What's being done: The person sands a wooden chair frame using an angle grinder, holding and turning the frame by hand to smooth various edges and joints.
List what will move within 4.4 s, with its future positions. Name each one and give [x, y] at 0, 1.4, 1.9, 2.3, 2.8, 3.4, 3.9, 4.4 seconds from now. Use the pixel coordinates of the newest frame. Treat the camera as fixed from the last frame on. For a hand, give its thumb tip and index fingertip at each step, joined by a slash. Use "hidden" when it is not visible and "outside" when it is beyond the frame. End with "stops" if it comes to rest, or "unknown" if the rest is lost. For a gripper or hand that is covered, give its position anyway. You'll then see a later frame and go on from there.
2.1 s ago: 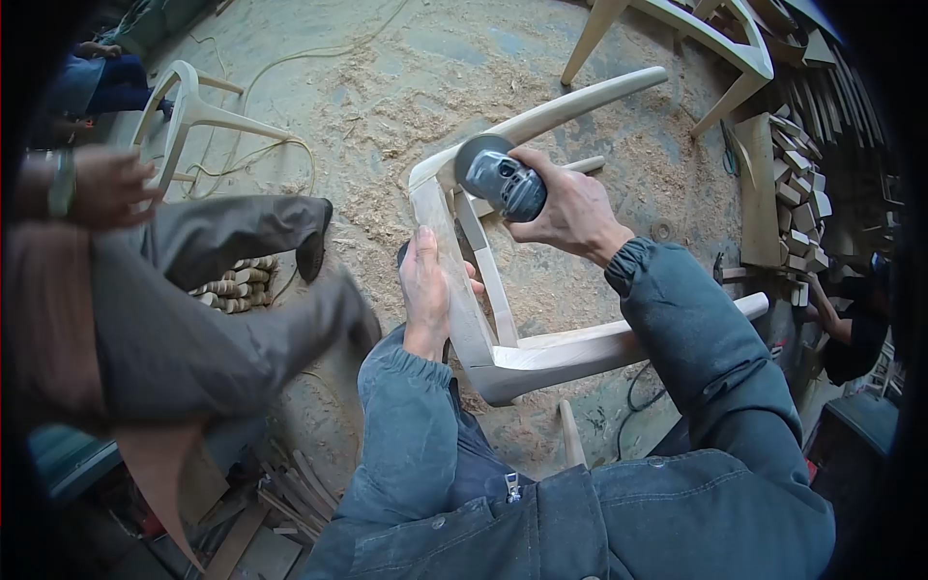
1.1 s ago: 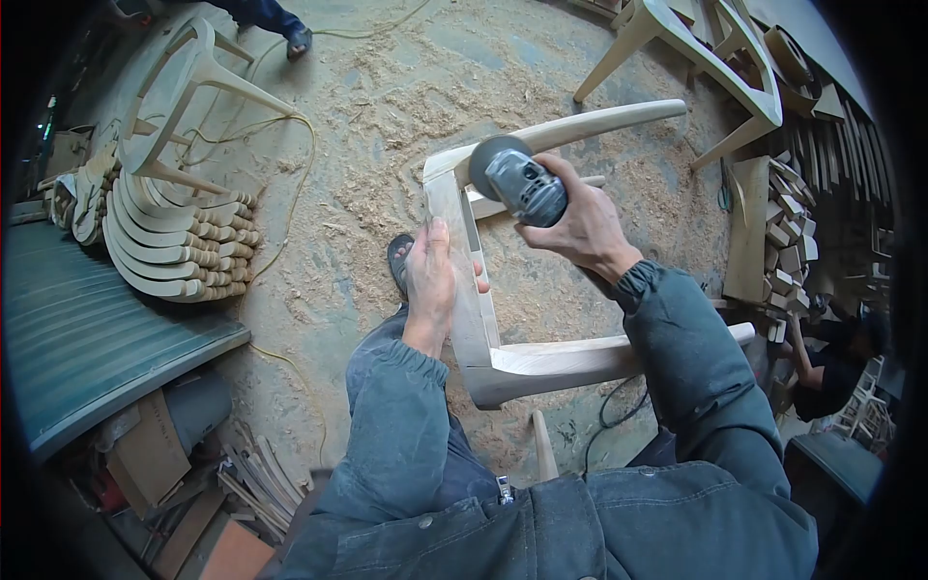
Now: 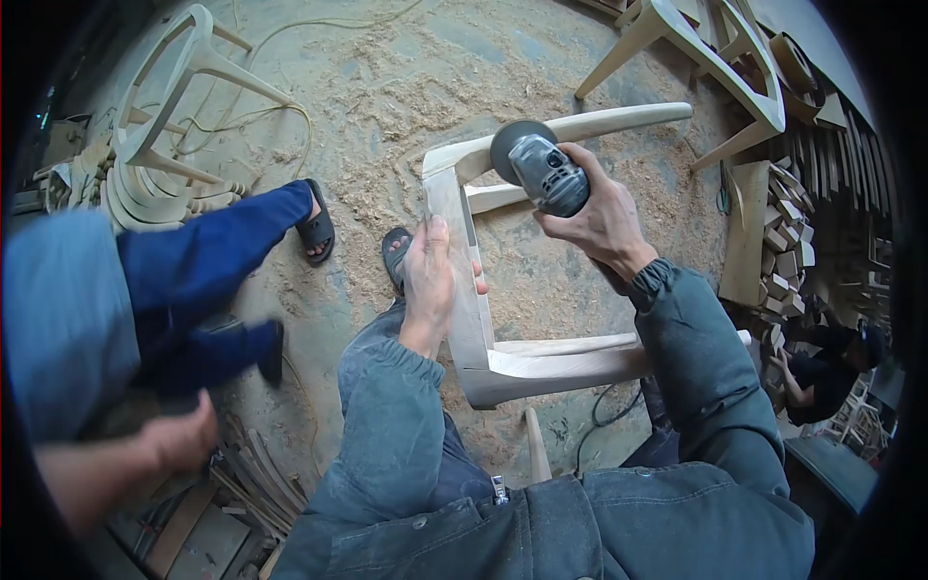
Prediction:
teal angle grinder with sanding disc: [547, 174] [522, 188] [521, 185] [542, 180] [538, 176] [531, 175] [801, 318] [715, 512]
pale wooden chair frame: [467, 270] [470, 269] [471, 269] [468, 267] [468, 265] [466, 265] [501, 328] [507, 355]
left hand: [433, 217]/[453, 221] [437, 211]/[458, 218] [439, 215]/[455, 215] [434, 212]/[457, 217] [437, 210]/[460, 218] [434, 212]/[457, 217] [466, 285]/[483, 281] [473, 312]/[489, 304]
right hand: [543, 219]/[558, 152] [525, 236]/[532, 161] [522, 231]/[533, 158] [540, 226]/[554, 158] [541, 221]/[552, 154] [533, 220]/[542, 151] [768, 354]/[834, 303] [751, 509]/[754, 466]

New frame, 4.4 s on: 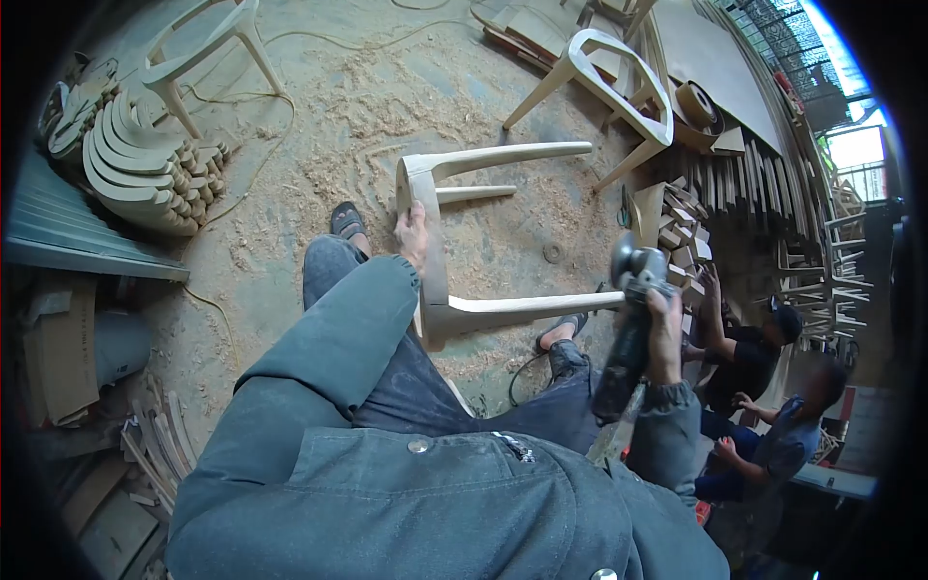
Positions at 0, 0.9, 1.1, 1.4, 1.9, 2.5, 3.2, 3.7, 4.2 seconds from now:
teal angle grinder with sanding disc: [631, 322] [482, 221] [483, 216] [480, 215] [485, 228] [524, 303] [552, 311] [552, 294] [527, 293]
pale wooden chair frame: [435, 246] [430, 225] [430, 226] [431, 227] [430, 237] [433, 249] [437, 218] [445, 226] [446, 211]
left hand: [416, 201]/[425, 210] [406, 173]/[415, 183] [406, 174]/[414, 183] [403, 172]/[415, 183] [403, 171]/[413, 183] [414, 175]/[425, 198] [402, 153]/[416, 173] [408, 161]/[420, 174] [415, 161]/[422, 178]
right hand: [656, 288]/[648, 282] [483, 175]/[462, 207] [480, 170]/[462, 203] [471, 172]/[468, 193] [474, 184]/[470, 199] [538, 260]/[530, 260] [576, 279]/[563, 275] [560, 249]/[537, 265] [531, 247]/[507, 271]

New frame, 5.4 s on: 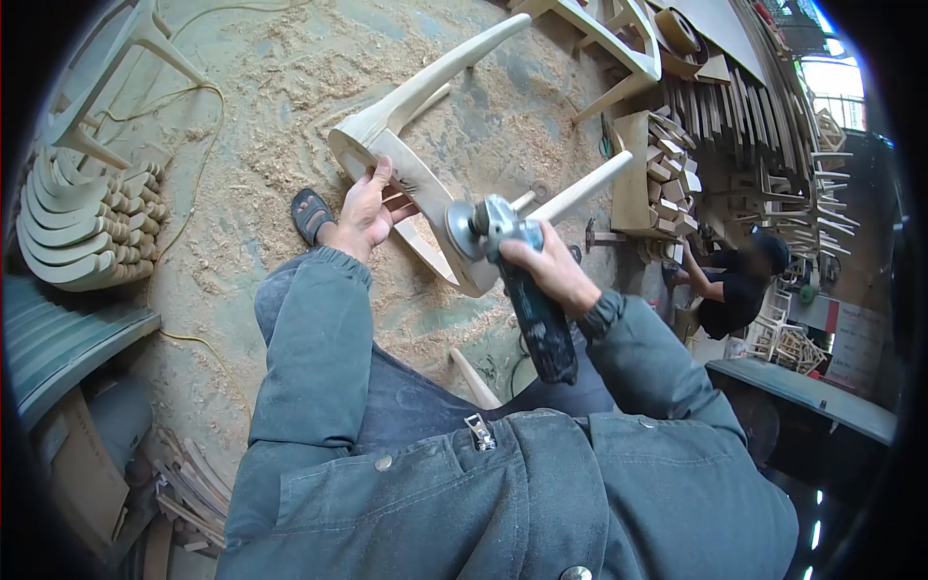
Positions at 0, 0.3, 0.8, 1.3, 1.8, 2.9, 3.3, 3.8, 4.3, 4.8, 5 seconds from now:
teal angle grinder with sanding disc: [522, 278] [561, 307] [606, 323] [604, 311] [580, 318] [498, 276] [512, 271] [510, 265] [509, 268] [575, 279] [501, 274]
pale wooden chair frame: [425, 196] [433, 202] [449, 205] [506, 194] [477, 191] [458, 220] [462, 223] [461, 225] [460, 224] [474, 217] [481, 208]
left hand: [383, 157]/[394, 162] [392, 161]/[404, 173] [395, 159]/[415, 170] [492, 208]/[495, 230] [421, 139]/[405, 144] [431, 162]/[412, 158] [437, 162]/[405, 160] [437, 161]/[408, 163] [437, 165]/[410, 164] [430, 162]/[401, 155] [421, 159]/[405, 152]
right hand: [502, 248]/[512, 231] [561, 290]/[559, 265] [637, 307]/[601, 293] [647, 296]/[607, 284] [615, 301]/[575, 291] [483, 306]/[518, 257] [496, 295]/[534, 248] [493, 292]/[531, 245] [494, 296]/[529, 251] [571, 267]/[589, 248] [494, 308]/[523, 258]

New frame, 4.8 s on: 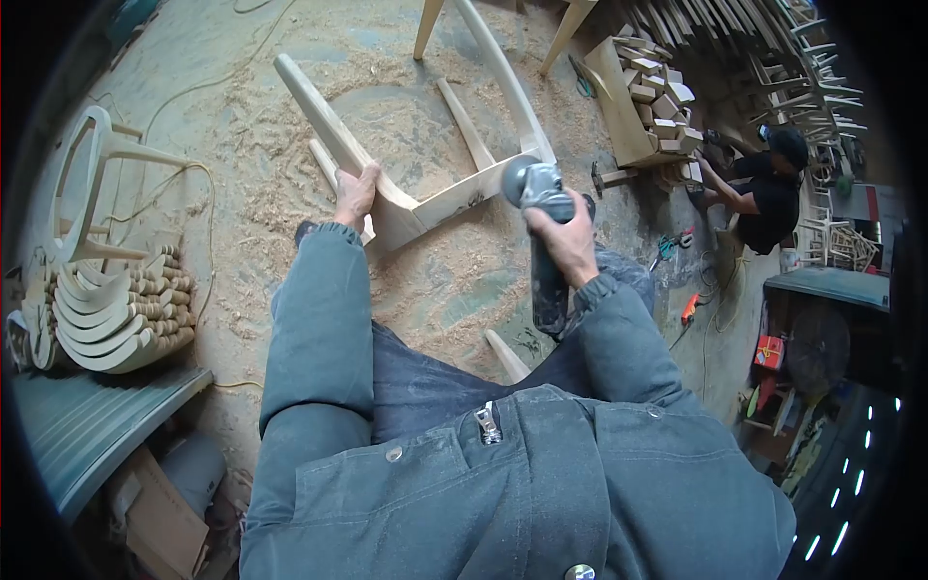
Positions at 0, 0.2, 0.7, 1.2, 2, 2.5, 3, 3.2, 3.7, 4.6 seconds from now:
teal angle grinder with sanding disc: [545, 225] [457, 243] [529, 223] [532, 223] [464, 251] [569, 226] [559, 215] [578, 221] [585, 216] [577, 192]
pale wooden chair frame: [442, 197] [449, 187] [441, 195] [440, 194] [442, 192] [449, 190] stops
right hand: [531, 213]/[555, 188] [459, 279]/[477, 220] [513, 229]/[548, 197] [516, 239]/[548, 204] [465, 290]/[483, 228] [558, 206]/[574, 191] [548, 223]/[571, 198] [576, 192]/[584, 191] [581, 190]/[586, 190] [570, 187]/[580, 175]

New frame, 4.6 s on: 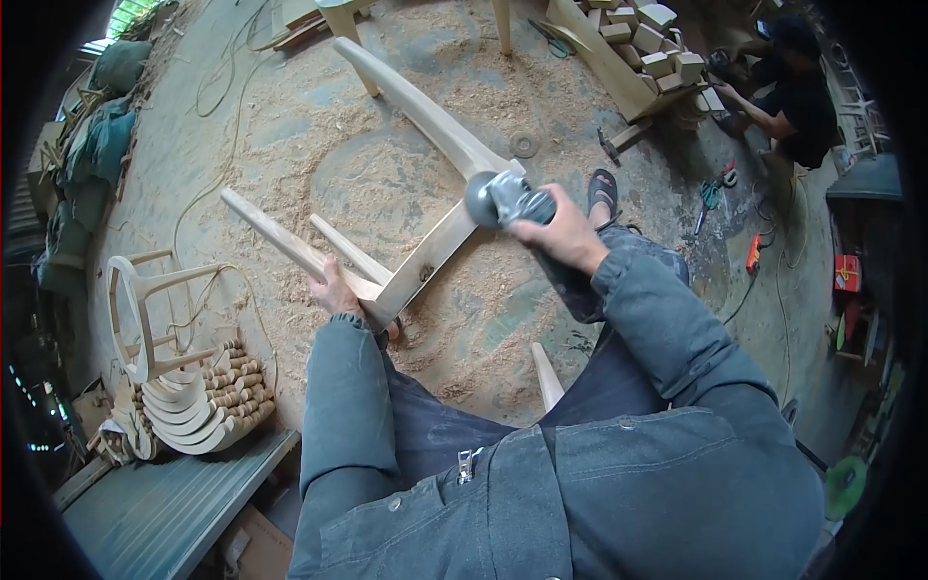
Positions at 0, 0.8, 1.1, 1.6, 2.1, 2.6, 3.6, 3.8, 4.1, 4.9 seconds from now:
teal angle grinder with sanding disc: [531, 225] [548, 197] [536, 229] [501, 245] [522, 303] [399, 338] [400, 328] [440, 286] [541, 255] [562, 322]
pale wooden chair frame: [422, 241] [424, 244] [418, 250] [422, 253] [409, 264] [399, 283] [409, 259] [416, 261] stops
left hand: [330, 256]/[321, 258] [328, 257]/[318, 260] [329, 257]/[320, 261] [331, 257]/[322, 256] [331, 250]/[334, 250] [332, 257]/[342, 257] [334, 256]/[341, 255] [333, 255]/[337, 254] [331, 254]/[337, 254] [322, 245]/[323, 246]
right hand: [514, 228]/[535, 196] [522, 165]/[522, 171] [521, 224]/[536, 197] [486, 258]/[513, 212] [518, 277]/[515, 260] [408, 373]/[404, 312] [410, 361]/[408, 298] [431, 314]/[450, 247] [515, 214]/[527, 201] [568, 277]/[557, 275]

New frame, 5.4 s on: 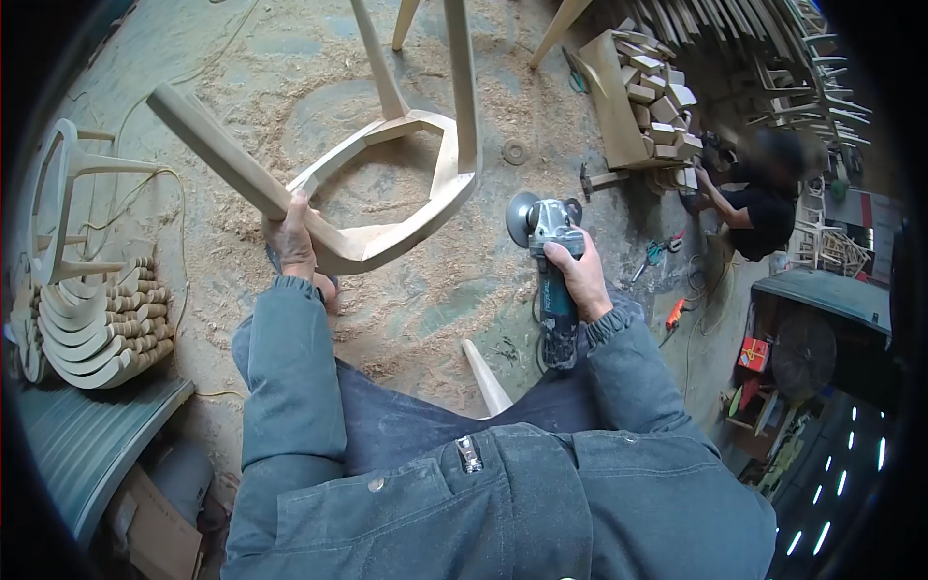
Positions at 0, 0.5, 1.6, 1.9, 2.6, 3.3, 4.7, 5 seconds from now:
teal angle grinder with sanding disc: [554, 271] [495, 267] [492, 251] [489, 254] [483, 260] [447, 277] [428, 238] [410, 241]
pale wooden chair frame: [381, 188] [363, 192] [365, 188] [366, 189] [365, 190] [354, 190] [349, 185] [332, 208]
left hand: [301, 192]/[293, 190] [288, 218]/[293, 226] [296, 222]/[295, 227] [297, 223]/[296, 227] [299, 222]/[297, 228] [279, 194]/[281, 199] [277, 190]/[276, 192] [297, 203]/[298, 211]
right hand: [548, 245]/[558, 229] [480, 247]/[505, 227] [473, 231]/[499, 208] [471, 236]/[495, 215] [464, 248]/[488, 225] [436, 304]/[461, 253] [424, 267]/[441, 213] [399, 265]/[425, 205]

